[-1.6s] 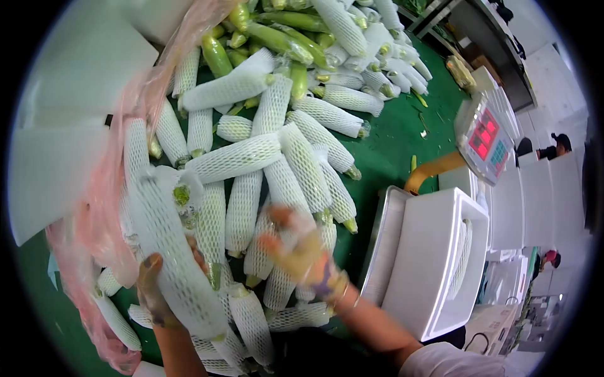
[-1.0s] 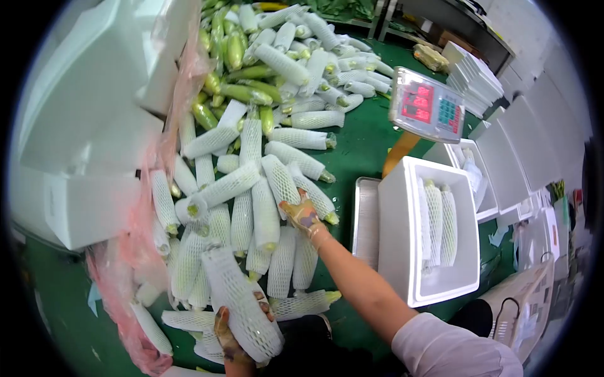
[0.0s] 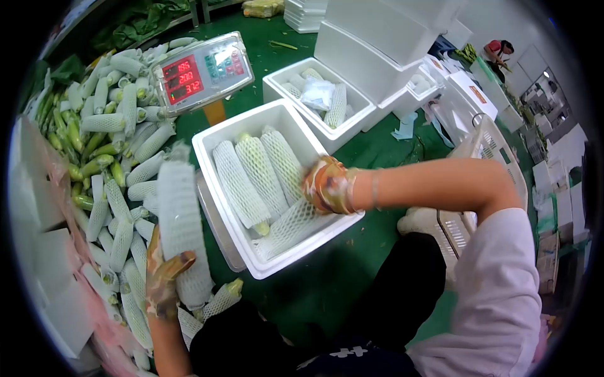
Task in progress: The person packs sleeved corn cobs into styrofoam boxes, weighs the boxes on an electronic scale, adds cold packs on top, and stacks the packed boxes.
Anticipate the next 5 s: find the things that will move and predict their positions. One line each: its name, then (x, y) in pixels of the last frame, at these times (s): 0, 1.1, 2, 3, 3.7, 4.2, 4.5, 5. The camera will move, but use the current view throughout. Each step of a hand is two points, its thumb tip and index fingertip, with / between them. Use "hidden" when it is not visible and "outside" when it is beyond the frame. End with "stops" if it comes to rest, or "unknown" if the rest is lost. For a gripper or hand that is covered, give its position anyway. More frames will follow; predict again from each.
white styrofoam box: (276, 187) (276, 187) (276, 187) (276, 187) (311, 180) (336, 88) (327, 79) (326, 75)
corn cob in foam net sleeve: (182, 231) (296, 196) (299, 192) (348, 53) stops
corn cob in foam net sleeve: (288, 226) (305, 220) (305, 220) hidden hidden hidden hidden hidden
white plastic cold pack: hidden (489, 215) (495, 163) (251, 204) (333, 32) stops
left hand: (190, 253)/(178, 222) (290, 220)/(267, 200) (314, 191)/(299, 161) (205, 186)/(194, 171) (285, 253)/(310, 237) (314, 140)/(333, 136) (311, 102)/(313, 111) (315, 107)/(305, 102)
right hand: (325, 210)/(331, 199) (482, 215)/(487, 210) (474, 173)/(481, 129) (256, 205)/(233, 176) (354, 249)/(347, 229) (408, 138)/(397, 113) (367, 87)/(365, 76) (365, 90)/(362, 84)

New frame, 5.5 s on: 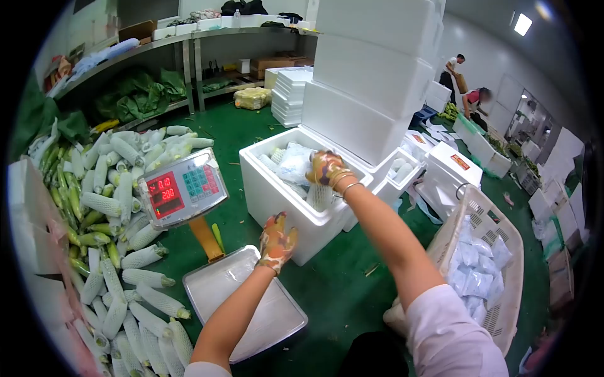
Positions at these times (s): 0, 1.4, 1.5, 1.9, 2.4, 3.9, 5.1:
white styrofoam box: (302, 190) (284, 198) stops
white styrofoam box: hidden hidden hidden (135, 292) (220, 303) (220, 303) (246, 279)
corn cob in foam net sleeve: hidden hidden hidden hidden outside outside (197, 314)
corn cob in foam net sleeve: hidden outside outside outside outside outside (204, 308)
right hand: (313, 176)/(316, 165) (195, 312)/(188, 303) (163, 334)/(153, 320) (168, 374)/(154, 355) (195, 345)/(192, 323) outside (290, 276)/(292, 252)

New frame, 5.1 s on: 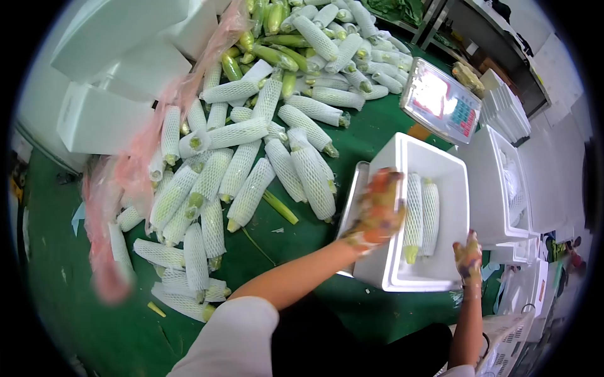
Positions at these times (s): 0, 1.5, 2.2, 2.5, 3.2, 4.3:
white styrofoam box: (415, 215) (413, 228) stops
corn cob in foam net sleeve: (210, 179) (214, 185) (221, 180) (208, 199) (164, 285) (204, 222)
corn cob in foam net sleeve: (313, 184) (291, 159) (299, 164) (264, 180) (245, 180) (245, 180)
corn cob in foam net sleeve: (175, 196) (175, 196) (175, 196) (175, 196) (164, 203) (241, 198)
left hand: (396, 200)/(398, 174) (222, 184)/(215, 173) (227, 186)/(216, 169) (197, 214)/(196, 197) (158, 284)/(161, 280) (191, 225)/(196, 208)
right hand: (457, 246)/(472, 231) (283, 164)/(305, 151) (274, 158)/(293, 146) (246, 187)/(270, 166) (169, 206)/(169, 193) (243, 206)/(237, 194)

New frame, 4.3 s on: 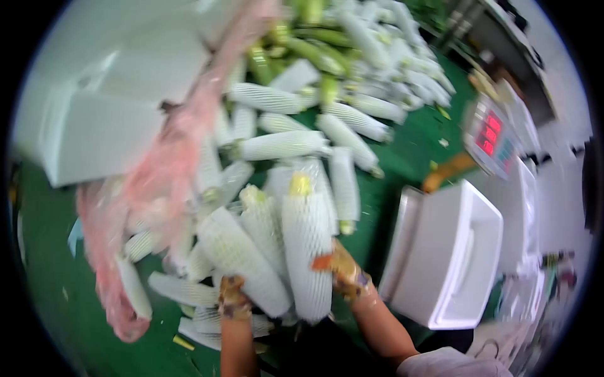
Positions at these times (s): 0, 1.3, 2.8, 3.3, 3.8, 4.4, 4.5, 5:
corn cob in foam net sleeve: (245, 262) (466, 241) stops
corn cob in foam net sleeve: (292, 210) (292, 210) (292, 210) (292, 210) (295, 216) (295, 189) stops
corn cob in foam net sleeve: (308, 247) (481, 256) stops
corn cob in foam net sleeve: hidden (208, 181) (522, 314) (231, 228) (219, 215) hidden hidden hidden
corn cob in foam net sleeve: (309, 261) (309, 261) hidden (312, 260) (332, 274) (412, 330) (471, 314) (477, 304)
left hand: (237, 274)/(236, 247) (241, 179)/(217, 166) (472, 314)/(478, 304) (220, 278)/(214, 269) (297, 230)/(290, 224) (420, 338)/(435, 306) (474, 316)/(490, 294) (475, 287)/(485, 280)
right hand: (323, 266)/(304, 245) (476, 258)/(486, 239) (512, 346)/(528, 330) (315, 291)/(341, 265) (330, 305)/(345, 283) (442, 336)/(445, 322) (486, 332)/(502, 311) (496, 318)/(497, 301)

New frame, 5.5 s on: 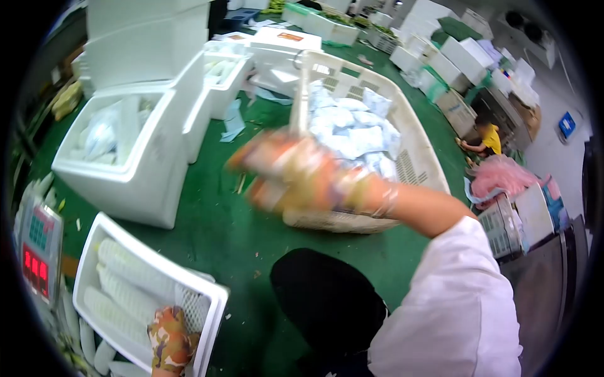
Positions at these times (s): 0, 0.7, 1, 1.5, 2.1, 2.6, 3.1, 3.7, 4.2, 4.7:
white styrofoam box: (146, 302) (146, 302) (146, 302) (146, 302) (153, 295) (183, 282) (72, 91) (91, 102) (79, 113) (79, 113)
white plastic cold pack: hidden (396, 172) (306, 137) (157, 352) (163, 340) (163, 340) (163, 340) hidden hidden hidden
corn cob in foam net sleeve: (192, 306) (180, 317) (180, 317) (180, 317) (180, 317) (180, 317) hidden hidden hidden hidden
left hand: (187, 334)/(177, 319) (188, 357)/(175, 345) (182, 371)/(165, 357) outside (202, 375)/(195, 365) (195, 332)/(188, 315) (51, 151)/(64, 145) unknown
right hand: (258, 192)/(252, 169) (383, 158)/(384, 147) (301, 190)/(265, 143) (156, 350)/(128, 322) outside unknown

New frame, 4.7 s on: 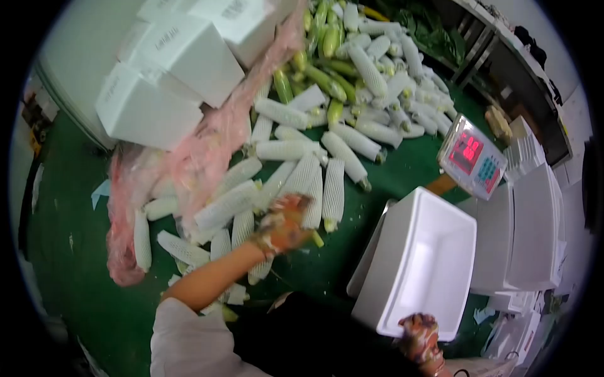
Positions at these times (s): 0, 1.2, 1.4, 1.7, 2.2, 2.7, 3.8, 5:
white styrofoam box: (417, 266) (427, 256) stops
corn cob in foam net sleeve: hidden (257, 259) (279, 258) (450, 261) (421, 252) hidden hidden hidden
corn cob in foam net sleeve: hidden (282, 258) (332, 264) (471, 273) (442, 263) (442, 263) hidden hidden
corn cob in foam net sleeve: (236, 177) (236, 177) (236, 177) (236, 177) (236, 177) (242, 173) (458, 250) (430, 234)
corn cob in foam net sleeve: (309, 196) (309, 196) (309, 196) (309, 196) (309, 196) (309, 184) (481, 260) (453, 252)
left hand: (307, 232)/(307, 197) (252, 260)/(255, 253) (282, 261)/(288, 247) (457, 266)/(452, 260) (346, 210)/(352, 197) (238, 187)/(230, 171) (454, 253)/(456, 251) (351, 146)/(354, 128)
right hand: (398, 343)/(405, 326) (277, 257)/(278, 248) (319, 275)/(329, 257) (480, 278)/(473, 264) (420, 286)/(438, 268) (299, 197)/(320, 179) (483, 267)/(476, 258) (422, 250)/(434, 223)

